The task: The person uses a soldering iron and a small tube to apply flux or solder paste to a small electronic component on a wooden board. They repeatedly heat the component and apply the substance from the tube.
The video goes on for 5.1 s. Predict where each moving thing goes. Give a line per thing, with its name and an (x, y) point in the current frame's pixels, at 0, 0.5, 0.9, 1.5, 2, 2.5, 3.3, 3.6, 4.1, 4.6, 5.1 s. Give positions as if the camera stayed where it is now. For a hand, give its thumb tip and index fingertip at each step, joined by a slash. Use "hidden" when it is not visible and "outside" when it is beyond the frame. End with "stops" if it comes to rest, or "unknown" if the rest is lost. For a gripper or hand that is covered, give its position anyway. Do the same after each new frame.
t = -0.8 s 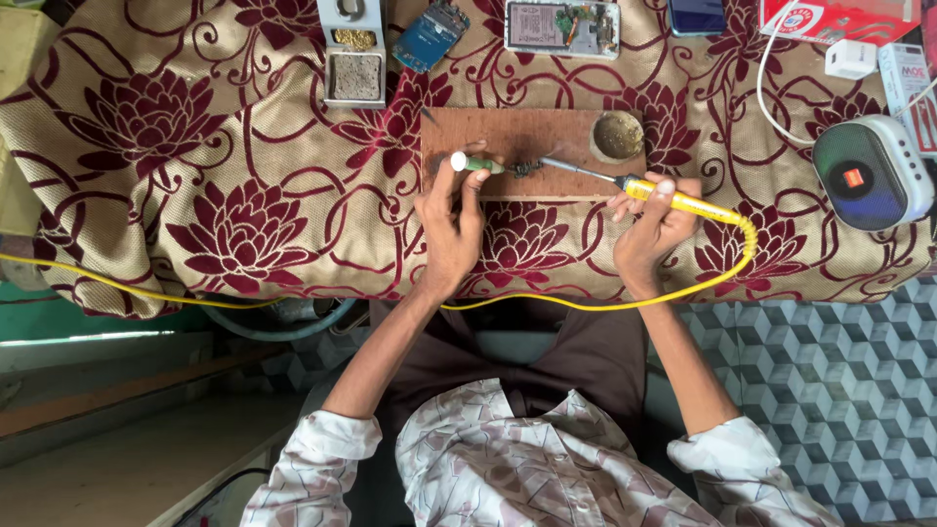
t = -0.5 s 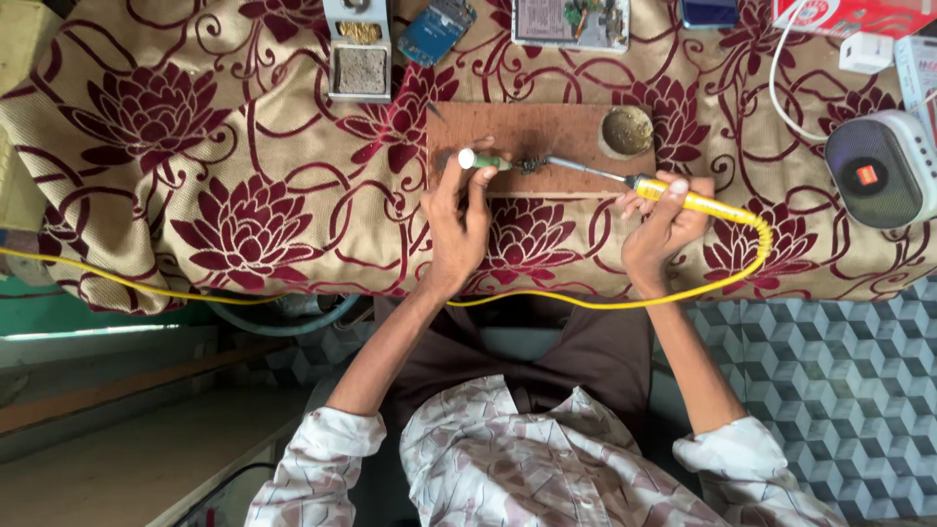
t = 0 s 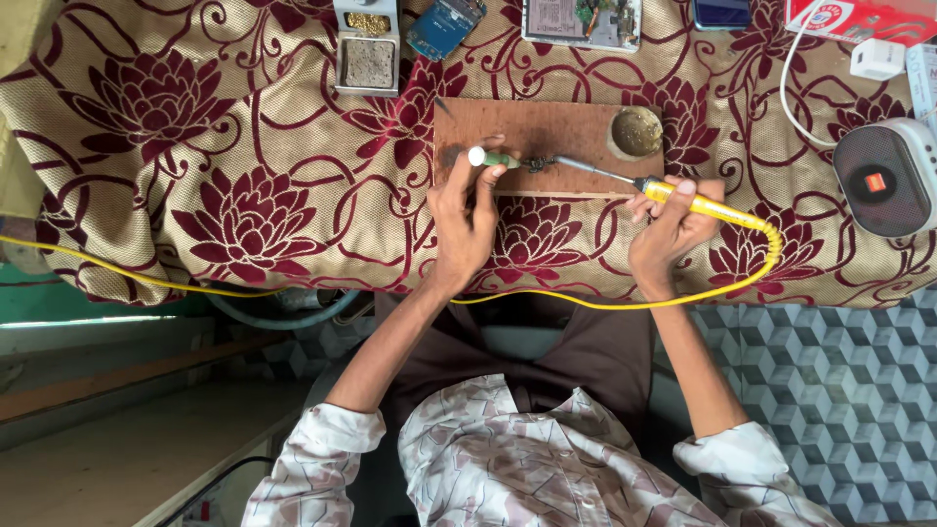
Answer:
yellow soldering iron: (662, 192) (659, 180) (640, 159) (642, 171) (655, 192) stops
right hand: (687, 182)/(673, 186) (677, 161)/(670, 171) (642, 150)/(666, 160) (641, 159)/(661, 178) (692, 184)/(670, 182) (685, 183)/(662, 184) stops

